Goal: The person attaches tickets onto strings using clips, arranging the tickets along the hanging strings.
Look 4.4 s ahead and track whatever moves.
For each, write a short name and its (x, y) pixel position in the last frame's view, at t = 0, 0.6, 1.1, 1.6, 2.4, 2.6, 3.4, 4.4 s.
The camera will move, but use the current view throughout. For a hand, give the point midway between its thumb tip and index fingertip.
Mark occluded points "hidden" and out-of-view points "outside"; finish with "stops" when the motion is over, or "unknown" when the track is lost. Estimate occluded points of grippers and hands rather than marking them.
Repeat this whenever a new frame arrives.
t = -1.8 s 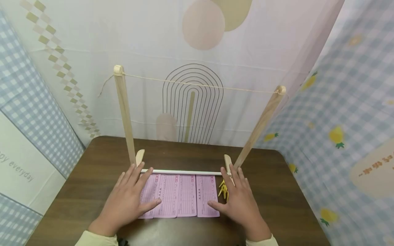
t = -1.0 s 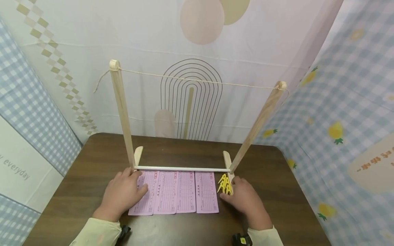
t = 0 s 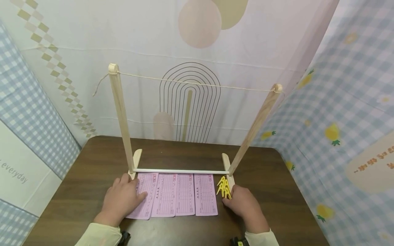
pink paper ticket: (143, 195) (144, 198) (140, 197) (138, 195) (144, 176) (144, 169) (143, 150) (142, 134)
yellow clothespin: (227, 193) (228, 200) (229, 202) (224, 195) (210, 185) (209, 177) (207, 139) (177, 78)
left hand: (144, 187) (145, 189) (140, 185) (138, 188) (142, 174) (142, 168) (141, 148) (140, 132)
right hand: (229, 199) (231, 207) (233, 210) (230, 197) (212, 182) (211, 176) (212, 138) (181, 71)

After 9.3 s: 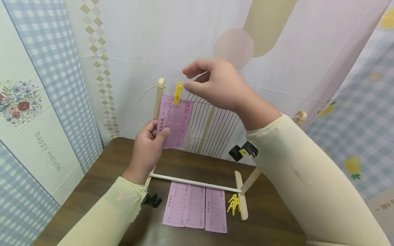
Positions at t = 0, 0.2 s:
right hand: (186, 81) (193, 83)

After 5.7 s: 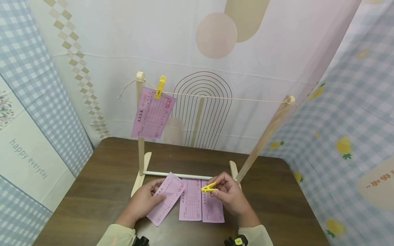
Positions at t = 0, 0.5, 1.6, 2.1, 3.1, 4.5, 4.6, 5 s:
pink paper ticket: (166, 199) (170, 190) (174, 159) (179, 146) (193, 129) stops
yellow clothespin: (209, 188) (217, 172) (220, 139) (218, 111) (198, 86) (196, 92) stops
left hand: (167, 187) (170, 185) (171, 157) (176, 144) (186, 125) stops
right hand: (215, 189) (222, 171) (227, 135) (225, 105) (202, 78) (199, 86) stops

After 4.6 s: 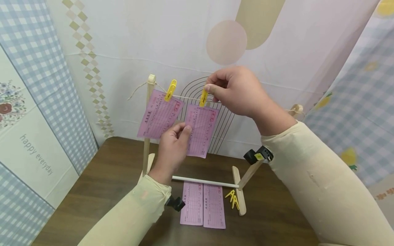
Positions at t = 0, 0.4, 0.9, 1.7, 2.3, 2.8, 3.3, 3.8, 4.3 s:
yellow clothespin: (204, 97) (203, 99) (203, 100) (203, 99) (201, 105) stops
left hand: (193, 126) (193, 125) (192, 124) (191, 124) (191, 131) (188, 143) (183, 152) (180, 161) (185, 178)
right hand: (208, 91) (208, 92) (208, 93) (205, 94) (215, 100) (231, 132) (244, 159) (240, 176) (239, 192)

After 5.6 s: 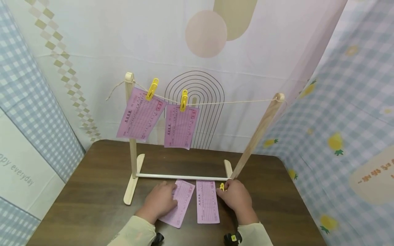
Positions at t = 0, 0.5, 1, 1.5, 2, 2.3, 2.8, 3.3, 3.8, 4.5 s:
pink paper ticket: (177, 203) (175, 203) (173, 206) (176, 199) (180, 190) (183, 186) (188, 177) (191, 164) (198, 149) (215, 136)
yellow clothespin: (222, 187) (220, 189) (219, 188) (217, 184) (216, 181) (220, 179) (227, 159) (227, 137) (225, 116) (229, 94)
left hand: (177, 193) (172, 192) (170, 198) (174, 193) (177, 186) (179, 184) (183, 176) (186, 162) (193, 148) (208, 133)
right hand: (223, 191) (222, 194) (221, 191) (217, 184) (220, 180) (222, 175) (230, 160) (232, 137) (231, 111) (233, 88)

